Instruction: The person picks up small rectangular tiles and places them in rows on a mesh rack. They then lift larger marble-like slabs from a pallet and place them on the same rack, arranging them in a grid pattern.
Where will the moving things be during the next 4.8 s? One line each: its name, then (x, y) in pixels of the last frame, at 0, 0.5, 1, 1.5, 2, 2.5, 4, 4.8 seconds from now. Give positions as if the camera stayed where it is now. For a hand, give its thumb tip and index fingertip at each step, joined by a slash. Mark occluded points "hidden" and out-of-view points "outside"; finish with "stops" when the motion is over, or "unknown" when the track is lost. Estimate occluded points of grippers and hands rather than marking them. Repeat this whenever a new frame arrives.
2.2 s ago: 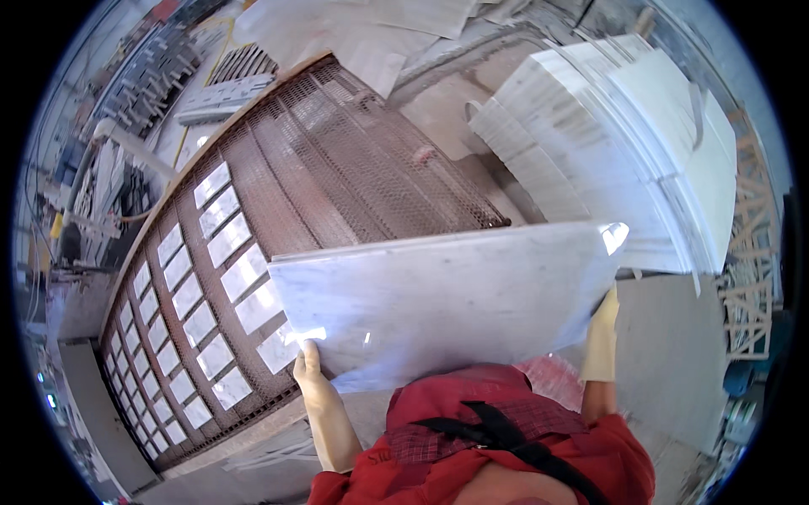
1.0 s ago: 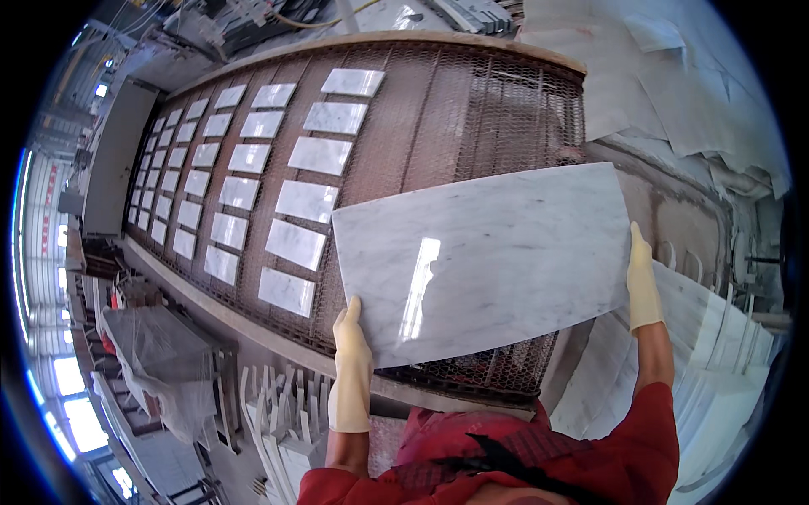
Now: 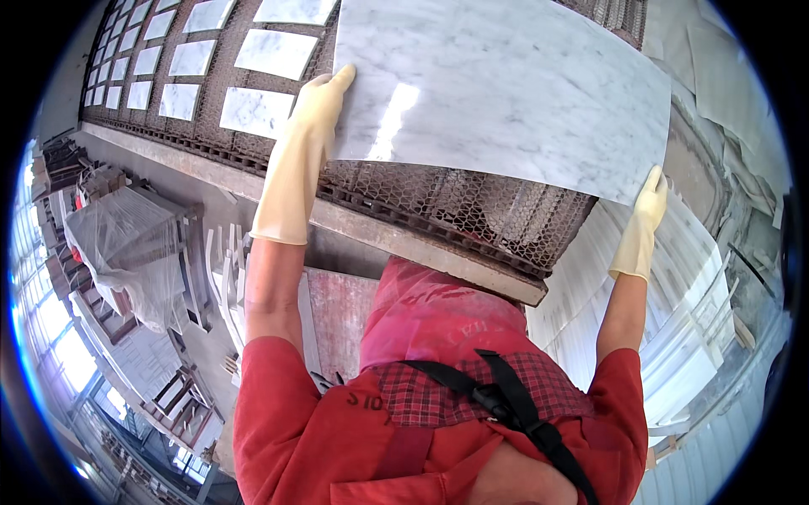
large white marble slab: (506, 86) (514, 88) (512, 87) (522, 91) (556, 91) (538, 80) (501, 71) (487, 81)
left hand: (351, 68)/(346, 81) (319, 64)/(325, 67) (346, 116)/(329, 86) (361, 92)/(332, 79) (394, 96)/(359, 89) (382, 116)/(369, 99) (334, 266)/(310, 247) (348, 262)/(325, 240)
right hand: (658, 164)/(657, 168) (660, 167)/(660, 169) (657, 167)/(660, 170) (656, 170)/(645, 177) (675, 153)/(661, 159) (669, 173)/(678, 168) (379, 1)/outside (347, 35)/(349, 11)

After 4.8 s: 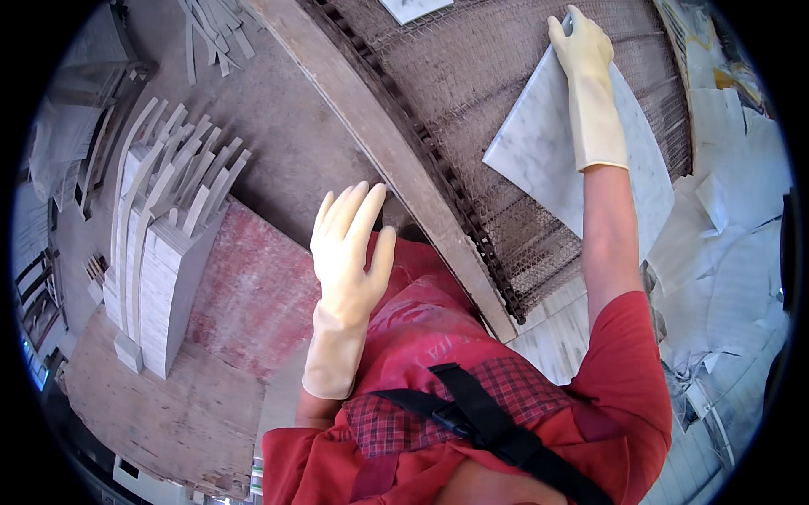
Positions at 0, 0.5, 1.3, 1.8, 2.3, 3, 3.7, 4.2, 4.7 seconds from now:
large white marble slab: (578, 145) (578, 162) (612, 168) (625, 182) (627, 198) (624, 191) (631, 195) (652, 216) (642, 205)
left hand: (382, 227)/(378, 186) (419, 249)/(421, 211) (560, 50)/(576, 20) (544, 222)/(580, 204) (575, 235)/(604, 220) (582, 221)/(601, 203) (628, 263)/(643, 262) (627, 248)/(631, 246) (616, 236)/(620, 230)
right hand: (510, 15)/(527, 2) (543, 38)/(564, 21) (606, 287)/(594, 269) (623, 292)/(612, 283) (626, 273)/(619, 255) (588, 292)/(578, 273) (612, 262)/(604, 243) (602, 266)/(593, 248) (627, 255)/(619, 241)

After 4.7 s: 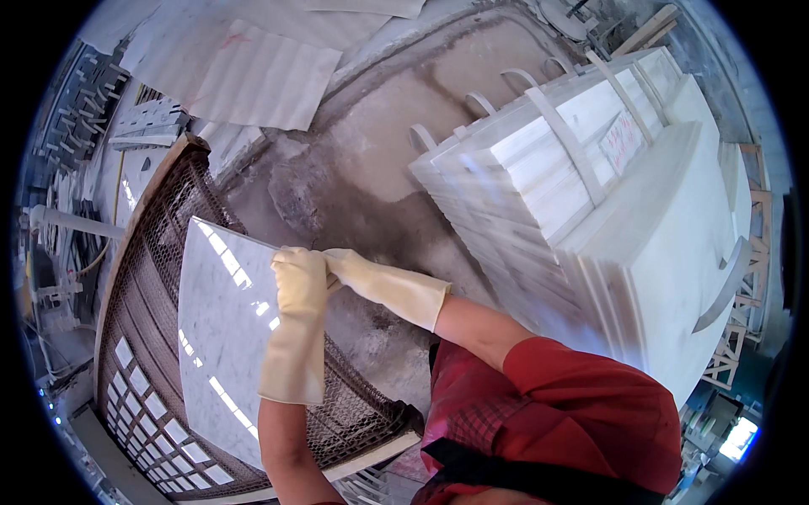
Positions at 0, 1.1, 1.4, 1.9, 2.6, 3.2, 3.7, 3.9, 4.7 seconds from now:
large white marble slab: (238, 326) (228, 315) (229, 342) (224, 381) (220, 403) (231, 424) (317, 454) (331, 452) (337, 447)
large white marble slab: hidden hidden (269, 261) (276, 455) (266, 416) (242, 401) (219, 386) stops
left hand: (305, 270)/(297, 263) (304, 290)/(304, 277) (305, 313)/(298, 306) (307, 312)/(293, 302) (231, 457)/(235, 442) (250, 474)/(247, 461) (347, 498)/(337, 497) (356, 503)/(350, 502) (362, 503)/(354, 501)
right hand: (314, 251)/(307, 265) (306, 272)/(303, 274) (313, 272)/(313, 281) (342, 363)/(329, 345) (265, 343)/(249, 315) (273, 325)/(257, 311) (424, 378)/(409, 360) (449, 387)/(431, 370) (437, 380)/(416, 370)

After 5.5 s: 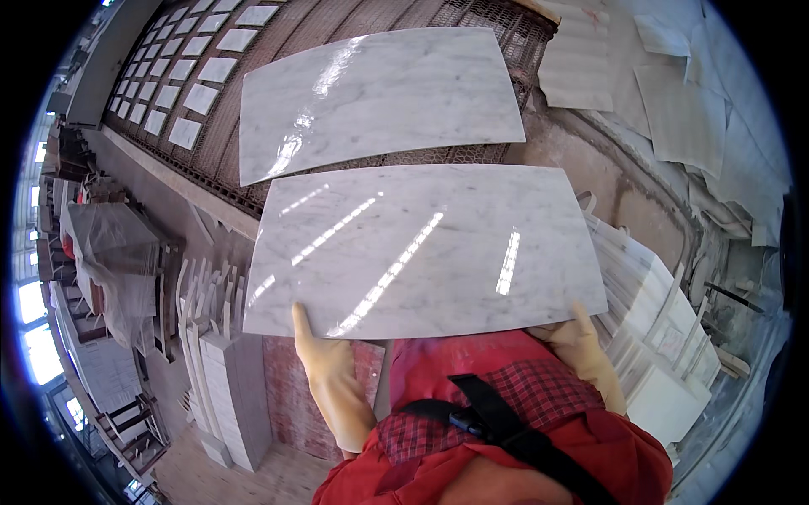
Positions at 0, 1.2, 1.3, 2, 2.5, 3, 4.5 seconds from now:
large white marble slab: (423, 250) (404, 251) (398, 247) (412, 252) (410, 253) (403, 255) (438, 203)
large white marble slab: (382, 98) (366, 98) (366, 97) (370, 72) (361, 71) stops
left hand: (341, 314)/(302, 296) (315, 320)/(326, 307) (317, 321)/(327, 308) (351, 323)/(324, 318) (354, 322)/(325, 318) (340, 322)/(334, 313) (407, 280)/(372, 273)
right hand: (555, 311)/(538, 291) (513, 121)/(514, 126) (515, 118)/(515, 122) (513, 55)/(513, 66) (525, 55)/(524, 50) (557, 173)/(548, 185) (566, 116)/(560, 122)

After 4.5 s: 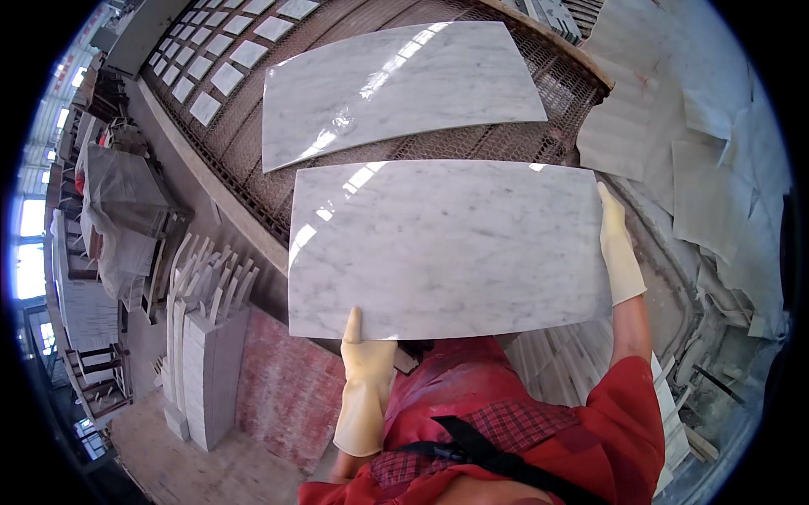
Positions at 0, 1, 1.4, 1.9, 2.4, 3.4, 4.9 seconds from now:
large white marble slab: (445, 247) (450, 250) (422, 269) (425, 276) (432, 274) (409, 266) (336, 241)
large white marble slab: (399, 86) (399, 86) (399, 98) (402, 106) (402, 108) (400, 96) (400, 96)
left hand: (394, 321)/(362, 304) (394, 331)/(384, 318) (389, 342)/(376, 332) (389, 354)/(374, 348) (394, 362)/(385, 359) (339, 329)/(327, 315) (271, 307)/(271, 281)
right hand: (598, 181)/(590, 185) (538, 100)/(544, 77) (458, 36)/(461, 21) (482, 44)/(484, 31) (522, 70)/(519, 51) (580, 262)/(568, 266) (516, 259)/(508, 262)

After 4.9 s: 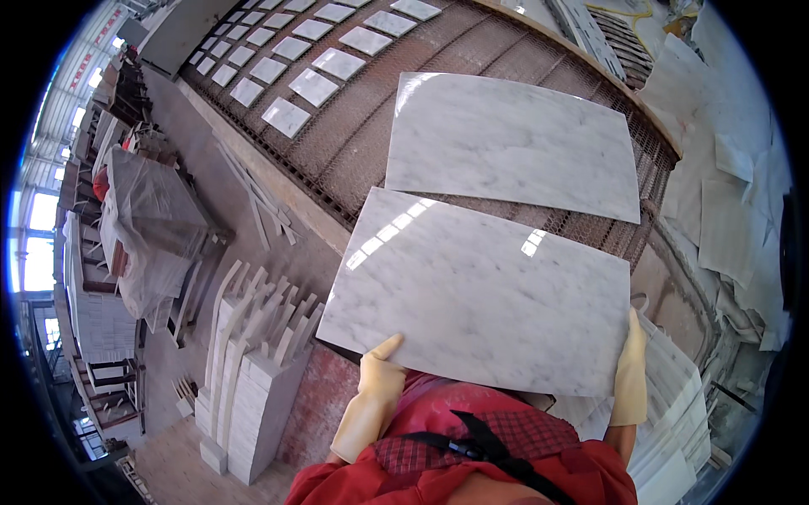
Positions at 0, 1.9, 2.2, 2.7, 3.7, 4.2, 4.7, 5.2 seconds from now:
large white marble slab: (480, 293) (447, 195) (453, 199) (454, 201) (453, 186) (460, 192) (457, 193) (446, 182)
left hand: (408, 364)/(401, 334) (350, 202)/(358, 175) (345, 173)/(359, 179) (337, 167)/(351, 175) (342, 164)/(358, 173) (334, 185)/(340, 180) (289, 200)/(309, 190) (285, 211)/(312, 240)
right hand: (634, 306)/(619, 307) (583, 279)/(571, 283) (577, 274)/(568, 276) (578, 269)/(575, 277) (585, 261)/(579, 270) (582, 269)/(576, 274) (591, 271)/(584, 269) (615, 276)/(621, 258)

